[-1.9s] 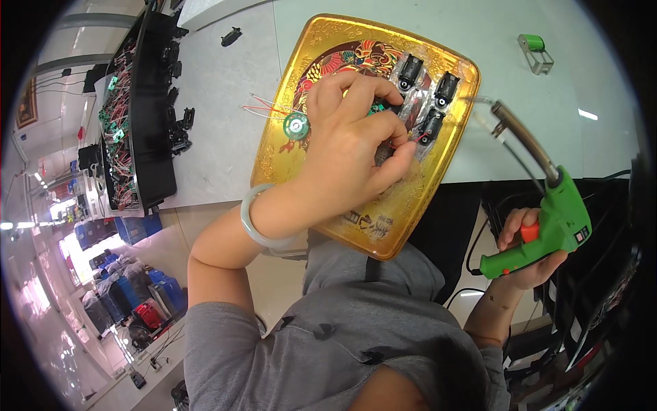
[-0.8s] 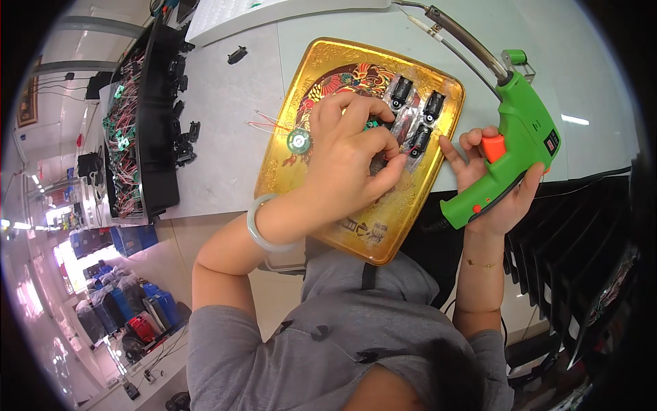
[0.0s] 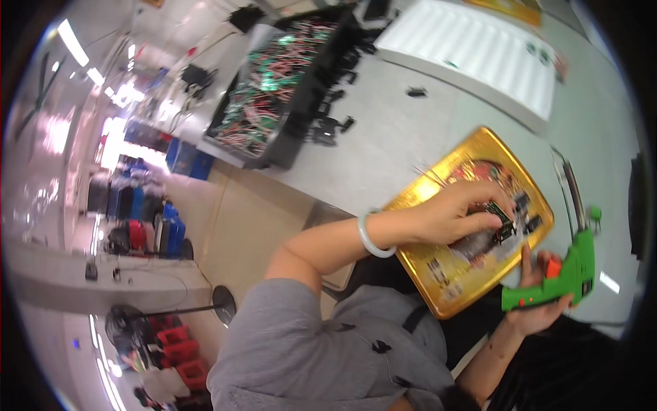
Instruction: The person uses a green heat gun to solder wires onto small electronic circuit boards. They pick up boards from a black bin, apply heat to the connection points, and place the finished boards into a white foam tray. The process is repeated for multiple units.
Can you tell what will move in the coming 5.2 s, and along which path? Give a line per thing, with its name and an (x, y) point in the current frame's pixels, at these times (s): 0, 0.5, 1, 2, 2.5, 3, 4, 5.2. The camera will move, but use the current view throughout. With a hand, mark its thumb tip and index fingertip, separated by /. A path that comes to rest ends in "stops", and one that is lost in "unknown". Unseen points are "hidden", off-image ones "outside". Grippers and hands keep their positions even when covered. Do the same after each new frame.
green soldering gun: (573, 270) (576, 267) (575, 269) (572, 269) (568, 277) (568, 276) (572, 273) (527, 308)
green circuit board with wires: (497, 212) (195, 63) (237, 110) hidden hidden hidden hidden hidden
green circuit board with wires: hidden (528, 46) (528, 46) (528, 46) (542, 48) (553, 53) outside (448, 290)
left hand: (495, 227)/(500, 219) (197, 61)/(202, 56) (243, 109)/(234, 106) (227, 102)/(214, 93) (537, 53)/(538, 48) (548, 57)/(547, 52) outside (457, 310)/(460, 301)
right hand: (570, 297)/(565, 257) (572, 293)/(560, 254) (572, 294)/(563, 256) (571, 297)/(566, 261) (564, 300)/(560, 264) (562, 304)/(555, 265) (567, 296)/(564, 260) (460, 323)/(497, 288)

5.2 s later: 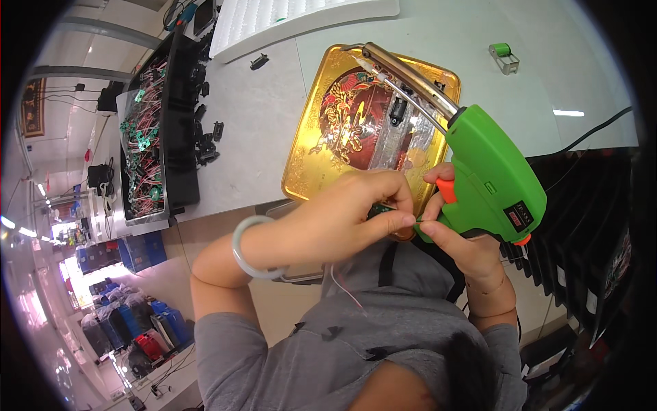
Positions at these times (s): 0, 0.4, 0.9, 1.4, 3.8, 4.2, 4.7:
green soldering gun: (485, 173) (513, 154) (518, 174) (521, 154) (522, 184) (521, 182) (533, 187)
gold decorated tin: (373, 136) (373, 136) (373, 136) (376, 149) (386, 146) stops
green circuit board with wires: (380, 210) (381, 155) (347, 124) (328, 139) (372, 127) stops
left hand: (406, 223)/(404, 213) (400, 176)/(389, 168) (372, 110)/(372, 117) (356, 119)/(354, 130) (394, 128)/(385, 130) stops
right hand: (422, 234)/(435, 174) (463, 190)/(474, 146) (516, 214)/(495, 167) (512, 196)/(495, 153) (527, 211)/(499, 197) (528, 211)/(500, 198) (543, 223)/(500, 191)

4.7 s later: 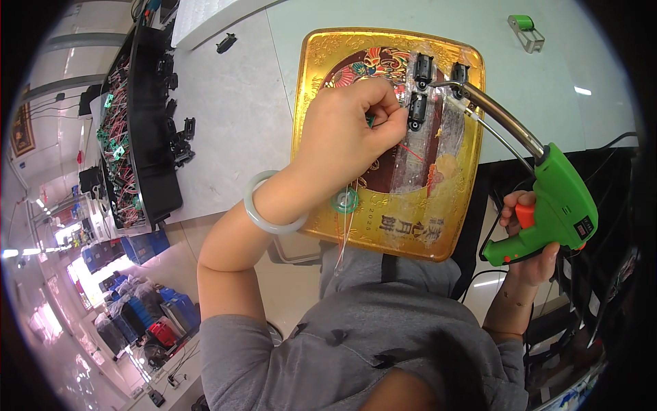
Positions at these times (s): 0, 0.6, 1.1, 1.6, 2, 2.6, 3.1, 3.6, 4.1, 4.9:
green soldering gun: (560, 200) (554, 191) (553, 187) (552, 187) (565, 195) (567, 191) (558, 180) (542, 191) (571, 220) (551, 193)
green circuit board with wires: (371, 120) (372, 121) (372, 120) (371, 120) (370, 120) (368, 119) (365, 118) (354, 111) hidden hidden
right hand: (565, 247)/(522, 196) (568, 240)/(528, 197) (567, 234)/(527, 193) (566, 231)/(525, 199) (578, 242)/(535, 195) (580, 237)/(537, 187) (576, 224)/(528, 173) (552, 238)/(502, 181) (557, 273)/(528, 198) (565, 238)/(520, 202)

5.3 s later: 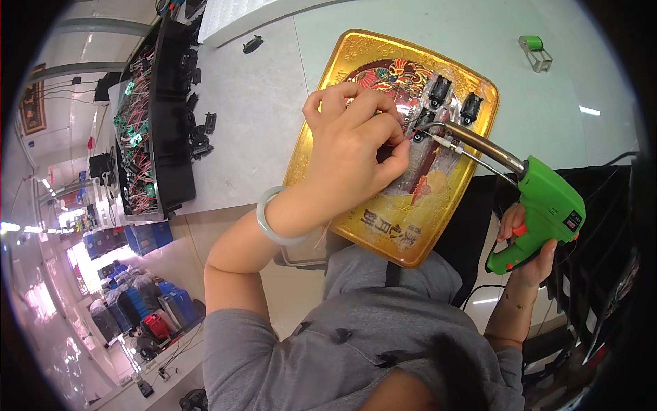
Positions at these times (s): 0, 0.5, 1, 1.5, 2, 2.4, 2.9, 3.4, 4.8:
green soldering gun: (546, 202) (545, 199) (544, 201) (551, 206) (554, 155) (540, 136) (542, 136) (539, 134) (545, 156)
gold decorated tin: (391, 145) (391, 145) (391, 145) (391, 145) (391, 145) (390, 144) (402, 141) (389, 144) (394, 127)
green circuit board with wires: hidden hidden hidden hidden hidden hidden (378, 123) (101, 95) hidden
small black plastic holder: (423, 125) (423, 125) (423, 125) (423, 125) (423, 125) (423, 125) (423, 125) (149, 104) hidden
right hand: (559, 245)/(519, 206) (558, 238)/(516, 216) (552, 244)/(517, 214) (563, 251)/(521, 209) (574, 200)/(516, 146) (562, 176)/(504, 132) (562, 178)/(513, 130) (550, 173)/(517, 126) (549, 198)/(511, 149)

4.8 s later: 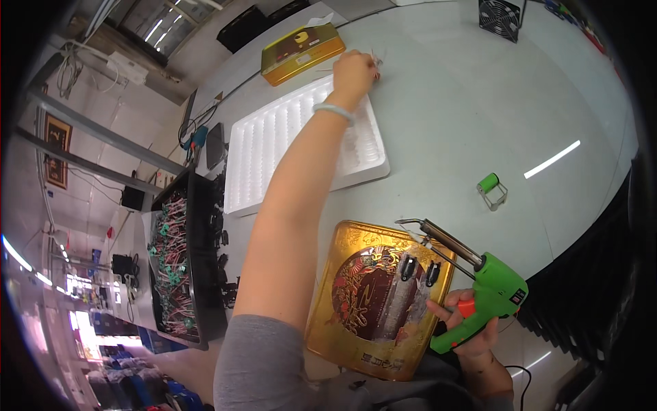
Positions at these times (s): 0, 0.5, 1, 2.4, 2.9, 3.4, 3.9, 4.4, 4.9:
green soldering gun: (495, 288) (494, 288) (497, 290) (446, 344) (475, 330) (483, 316) (515, 315) (522, 307) (522, 302)
gold decorated tin: (378, 298) (379, 304) (376, 306) (375, 316) (375, 316) (374, 319) (376, 310) stops
green circuit board with wires: (368, 74) (263, 53) (215, 250) (378, 357) (350, 263) (350, 288) (387, 258) (391, 271) (393, 270)
left hand: (373, 70)/(370, 66) (269, 55)/(277, 52) (213, 257)/(215, 242) (392, 382)/(384, 382) (367, 271)/(363, 278) (366, 300)/(363, 302) (408, 269)/(401, 270) (406, 276)/(399, 275) (405, 277)/(399, 275)
right hand: (500, 317)/(466, 293) (498, 316)/(466, 291) (502, 315)/(470, 290) (407, 381)/(408, 358) (452, 364)/(450, 326) (464, 356)/(455, 316) (502, 344)/(491, 307) (526, 336)/(498, 315) (528, 327)/(500, 314)

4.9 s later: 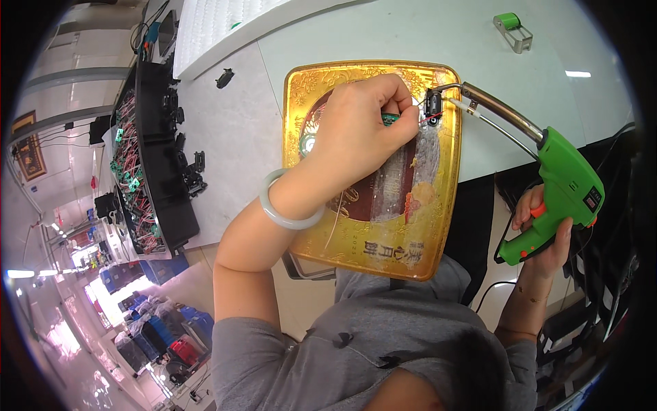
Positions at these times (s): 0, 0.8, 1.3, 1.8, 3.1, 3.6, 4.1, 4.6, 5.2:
green soldering gun: (566, 183) (565, 180) (566, 182) (584, 193) (583, 195) (519, 230) (571, 211) (558, 198) (556, 199)
gold decorated tin: (372, 167) (372, 167) (372, 167) (372, 167) (372, 167) (364, 178) stops
green circuit board with wires: (390, 119) (392, 118) (391, 116) (390, 114) (377, 104) (366, 123) hidden hidden hidden
left hand: (410, 114)/(401, 113) (410, 113)/(401, 113) (410, 111)/(401, 112) (410, 110)/(398, 112) (409, 139)/(403, 128) (396, 170)/(383, 159) (405, 157)/(392, 158) (404, 160)/(390, 161) (404, 161)/(389, 164)
right hand: (573, 220)/(536, 193) (575, 214)/(538, 197) (575, 217)/(538, 202) (593, 235)/(553, 185) (590, 244)/(550, 188) (525, 273)/(482, 219) (581, 252)/(536, 215) (577, 237)/(528, 204) (572, 231)/(527, 212)

